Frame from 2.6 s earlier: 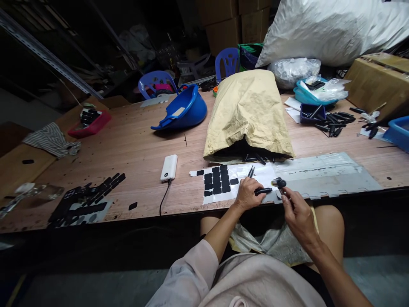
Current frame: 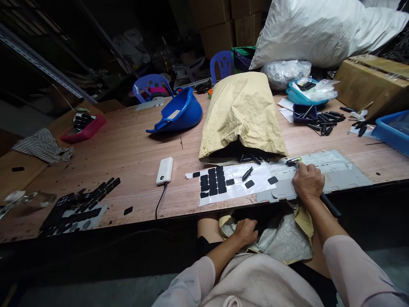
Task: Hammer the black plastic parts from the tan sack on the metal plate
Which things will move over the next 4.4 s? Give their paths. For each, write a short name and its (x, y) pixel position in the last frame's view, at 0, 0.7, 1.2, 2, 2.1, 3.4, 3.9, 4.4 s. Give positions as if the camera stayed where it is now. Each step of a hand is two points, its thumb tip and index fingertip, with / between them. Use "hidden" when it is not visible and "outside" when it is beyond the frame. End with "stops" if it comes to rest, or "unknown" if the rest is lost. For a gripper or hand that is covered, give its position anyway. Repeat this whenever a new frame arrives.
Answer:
small hammer with black grip: (302, 171) (302, 171) (302, 171) (291, 180) (277, 193) (307, 171) (302, 168) (302, 167)
black plastic part: (247, 173) (247, 174) (258, 188) (260, 188) (259, 189) (260, 188) (258, 191) (271, 231)
left hand: (257, 233)/(257, 230) (247, 175)/(246, 173) (258, 191)/(258, 187) (260, 193)/(258, 188) (261, 193)/(258, 188) (259, 193)/(259, 189) (256, 194)/(257, 190) (268, 234)/(268, 229)
right hand: (298, 170)/(299, 164) (298, 171)/(298, 165) (299, 170)/(299, 165) (288, 180)/(285, 173) (274, 193)/(270, 185) (302, 168)/(303, 163) (300, 166)/(301, 162) (299, 168)/(301, 162)

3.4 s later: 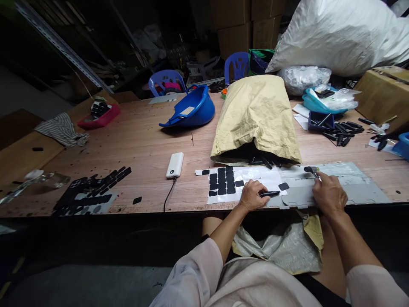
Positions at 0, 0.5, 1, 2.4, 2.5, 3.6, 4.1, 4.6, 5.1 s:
small hammer with black grip: (320, 181) (314, 177) (314, 176) (313, 177) (313, 177) (293, 202) (283, 206) (309, 192) (314, 177)
black plastic part: (270, 194) (267, 196) (277, 239) hidden hidden hidden hidden hidden hidden
black plastic part: hidden hidden hidden (268, 165) (269, 170) (271, 197) stops
left hand: (267, 197)/(267, 194) (264, 198)/(265, 194) (273, 241)/(273, 236) (263, 164)/(267, 165) (266, 174)/(267, 172) (269, 199)/(269, 195) stops
right hand: (315, 178)/(315, 173) (312, 175)/(313, 171) (311, 177)/(313, 171) (311, 176)/(313, 171) (311, 176)/(313, 172) (297, 206)/(293, 202) (286, 211)/(281, 200) (309, 196)/(306, 187) (312, 176)/(313, 175)

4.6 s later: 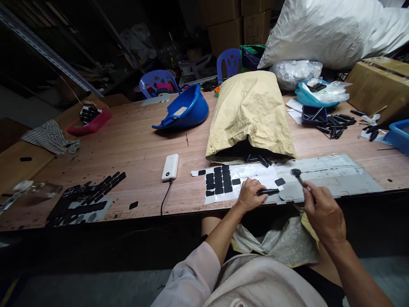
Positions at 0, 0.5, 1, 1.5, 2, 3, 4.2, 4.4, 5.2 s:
small hammer with black grip: (305, 186) (309, 171) (308, 171) (307, 170) (306, 171) (313, 171) (280, 201) (281, 201) (309, 172)
black plastic part: (268, 192) (269, 192) (267, 231) hidden hidden hidden hidden hidden hidden
black plastic part: hidden hidden hidden hidden (266, 158) (267, 190) stops
left hand: (266, 195)/(267, 191) (267, 195)/(265, 191) (266, 235)/(266, 232) (268, 197)/(272, 197) (260, 161)/(265, 162) (267, 195)/(265, 190) stops
right hand: (305, 189)/(302, 181) (307, 170)/(308, 168) (307, 171)/(308, 168) (306, 172)/(308, 168) (307, 171)/(307, 169) (310, 173)/(309, 169) (282, 204)/(277, 197) (284, 204)/(278, 198) (308, 172)/(309, 169)

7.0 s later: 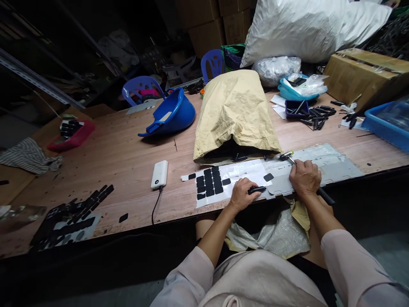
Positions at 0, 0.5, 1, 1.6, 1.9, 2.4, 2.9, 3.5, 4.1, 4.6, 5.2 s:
small hammer with black grip: (295, 165) (294, 166) (269, 195) (274, 196) (301, 169) (299, 161) stops
black plastic part: (257, 189) (253, 190) (250, 190) (250, 191) (250, 190) (251, 187) (261, 209) hidden hidden hidden hidden
black plastic part: hidden hidden hidden hidden hidden hidden hidden hidden (238, 157) (235, 157) (257, 186)
left hand: (259, 193)/(258, 189) (260, 192)/(257, 189) (260, 193)/(257, 189) (260, 192)/(257, 190) (260, 193)/(257, 190) (259, 190)/(257, 191) (269, 213)/(265, 212) (260, 239)/(261, 235) (241, 156)/(241, 155) (236, 160)/(236, 159) (256, 189)/(256, 185)
right hand: (294, 166)/(295, 162) (293, 168)/(292, 165) (270, 199)/(263, 187) (277, 197)/(270, 185) (299, 171)/(298, 165) (298, 162)/(299, 159) stops

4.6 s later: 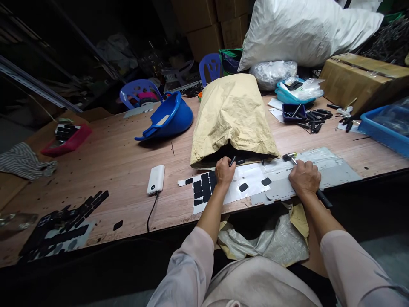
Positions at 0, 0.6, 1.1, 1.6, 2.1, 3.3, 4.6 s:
small hammer with black grip: (297, 165) (297, 165) (272, 197) (271, 197) (291, 176) (292, 164) (291, 163)
black plastic part: (232, 161) (255, 190) (254, 191) (255, 190) (256, 190) hidden hidden
left hand: (233, 164)/(233, 163) (254, 193)/(254, 189) (256, 194)/(255, 190) (256, 194)/(256, 191) (256, 194)/(256, 191) (257, 226)/(256, 224) (255, 190)/(254, 186)
right hand: (295, 166)/(296, 164) (295, 166)/(297, 163) (273, 199)/(268, 192) (272, 201)/(267, 192) (291, 179)/(290, 172) (291, 163)/(292, 161) (290, 165)/(291, 162)

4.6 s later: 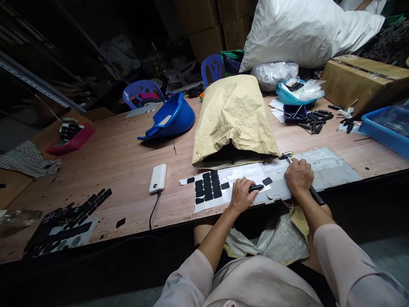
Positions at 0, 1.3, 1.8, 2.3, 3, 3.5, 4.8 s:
small hammer with black grip: (292, 164) (271, 191) (297, 170) (294, 162) stops
left hand: (256, 190)/(255, 186) (259, 191)/(258, 188) (258, 192)/(257, 188) (258, 190)/(257, 187) (256, 227)/(255, 224) (259, 200)/(260, 203) (247, 186)/(248, 181)
right hand: (291, 165)/(292, 162) (271, 195)/(266, 188) (296, 173)/(295, 167) (292, 162)/(293, 159) stops

